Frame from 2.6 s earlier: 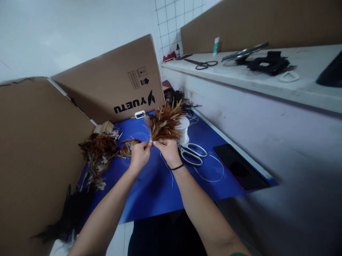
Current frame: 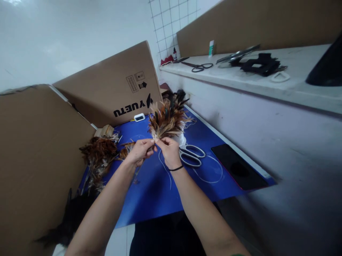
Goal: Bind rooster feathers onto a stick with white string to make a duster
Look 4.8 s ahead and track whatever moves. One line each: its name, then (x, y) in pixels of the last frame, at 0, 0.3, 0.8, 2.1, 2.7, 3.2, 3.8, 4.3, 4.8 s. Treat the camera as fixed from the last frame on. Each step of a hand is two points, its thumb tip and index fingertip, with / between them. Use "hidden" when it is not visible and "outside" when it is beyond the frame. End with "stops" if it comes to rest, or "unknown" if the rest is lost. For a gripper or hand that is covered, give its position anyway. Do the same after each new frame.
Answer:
rooster feather duster on a stick: (167, 119) (164, 121) (164, 124) (165, 126) (167, 122) (165, 121) (166, 124) (169, 119) (166, 120)
left hand: (158, 140)/(156, 149) (151, 143)/(151, 152) (151, 148)/(150, 140) (151, 147)/(150, 146) (154, 147)/(153, 141) (154, 142)/(153, 151) (152, 144)/(153, 145) (154, 144)/(156, 140) (153, 143)/(153, 139)

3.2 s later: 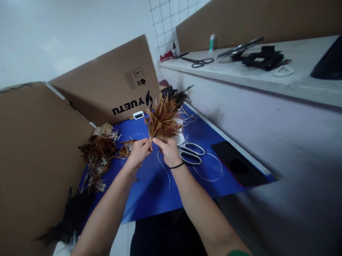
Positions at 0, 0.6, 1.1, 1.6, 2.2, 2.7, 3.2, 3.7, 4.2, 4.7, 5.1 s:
rooster feather duster on a stick: (164, 119) (165, 121) (168, 116) (165, 117) (169, 116) (166, 118) (172, 118) (168, 119) (166, 118) (172, 115) (170, 117)
length of white string: (158, 154) (158, 154) (158, 154) (158, 154) (157, 154) (157, 154) (161, 162) (157, 155) stops
left hand: (153, 140)/(152, 149) (152, 142)/(152, 143) (154, 142)/(155, 138) (152, 141)/(153, 137) (154, 140)/(154, 137) (153, 141)/(153, 142) (156, 144)/(155, 138) (158, 139)/(157, 149) (152, 142)/(153, 141) (155, 143)/(156, 137) (152, 141)/(153, 151)
right hand: (155, 139)/(157, 143) (154, 141)/(156, 145) (155, 137)/(157, 142) (155, 138)/(155, 142) (156, 136)/(158, 140) (155, 136)/(159, 147) (158, 136)/(158, 136) (156, 137)/(160, 142) (156, 140)/(154, 143) (157, 136)/(158, 142) (155, 137)/(158, 145)

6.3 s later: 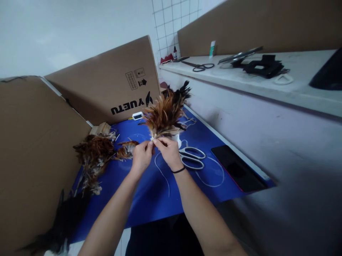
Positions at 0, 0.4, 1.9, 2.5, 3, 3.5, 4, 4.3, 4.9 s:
rooster feather duster on a stick: (165, 115) (172, 118) (172, 115) (166, 109) (151, 107) (146, 108) (126, 116) (126, 118) (146, 125)
spool of white string: (176, 139) (176, 139) (176, 139) (176, 139) (176, 139) (170, 131) (175, 127) stops
white-handled scissors: (189, 156) (189, 156) (189, 156) (189, 156) (189, 156) (189, 156) (183, 153) (195, 155) (199, 156)
length of white string: (156, 159) (159, 166) (155, 163) (150, 167) (150, 164) (145, 161) (145, 161) (145, 161) (150, 166)
left hand: (153, 141)/(154, 151) (155, 145)/(157, 143) (153, 143)/(152, 139) (158, 139)/(161, 147) (144, 139)/(148, 141) (138, 143)/(142, 148) (124, 147)/(126, 155) (124, 147)/(126, 155) (136, 151)/(139, 158)
right hand: (155, 140)/(154, 145) (156, 138)/(157, 145) (156, 140)/(154, 144) (156, 138)/(156, 143) (158, 146)/(153, 146) (167, 137)/(179, 132) (165, 153)/(166, 149) (179, 155)/(177, 153) (141, 152)/(141, 154)

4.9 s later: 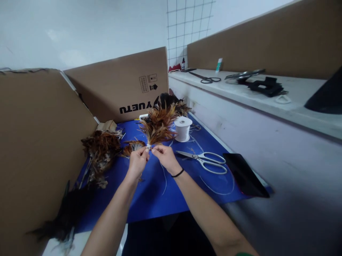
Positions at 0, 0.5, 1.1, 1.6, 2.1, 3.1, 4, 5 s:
rooster feather duster on a stick: (159, 125) (169, 126) (172, 122) (172, 125) (180, 122) (177, 121) (186, 120) (176, 117)
length of white string: (161, 164) (163, 165) (163, 161) (163, 161) (166, 164) (164, 159) (168, 163) (165, 172)
left hand: (148, 149)/(150, 155) (153, 151)/(154, 148) (158, 151)/(160, 145) (157, 149)/(158, 152) (161, 149)/(161, 145) (161, 145)/(160, 158) (166, 146)/(167, 152) (162, 146)/(165, 148)
right hand: (153, 150)/(152, 152) (157, 147)/(156, 152) (160, 145)/(159, 149) (160, 145)/(158, 151) (163, 143)/(163, 148) (164, 145)/(164, 149) (168, 141)/(169, 146) (162, 139)/(163, 146)

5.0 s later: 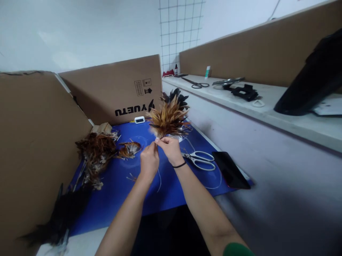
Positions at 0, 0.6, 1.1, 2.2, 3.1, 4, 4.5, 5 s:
rooster feather duster on a stick: (168, 118) (161, 114) (165, 110) (162, 110) (166, 111) (170, 114) stops
left hand: (156, 145)/(159, 147) (151, 144)/(156, 148) (154, 144)/(158, 147) (153, 144)/(156, 148) (154, 149)/(158, 150) stops

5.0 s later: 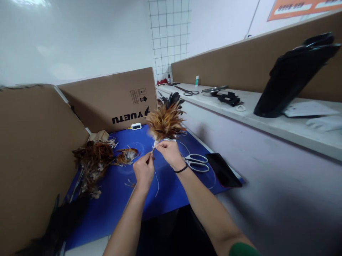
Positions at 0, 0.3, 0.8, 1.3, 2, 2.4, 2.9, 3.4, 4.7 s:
rooster feather duster on a stick: (166, 122) (169, 121) (166, 120) (170, 120) (169, 121) (173, 124) (169, 119) (172, 119) (169, 119)
left hand: (152, 154)/(154, 154) (154, 155)/(154, 151) (155, 154)/(158, 155) (156, 154)/(158, 152) (154, 153)/(156, 154) (155, 155)/(156, 152) (156, 154)/(158, 153) (159, 155)/(161, 152) (158, 154)/(161, 155)

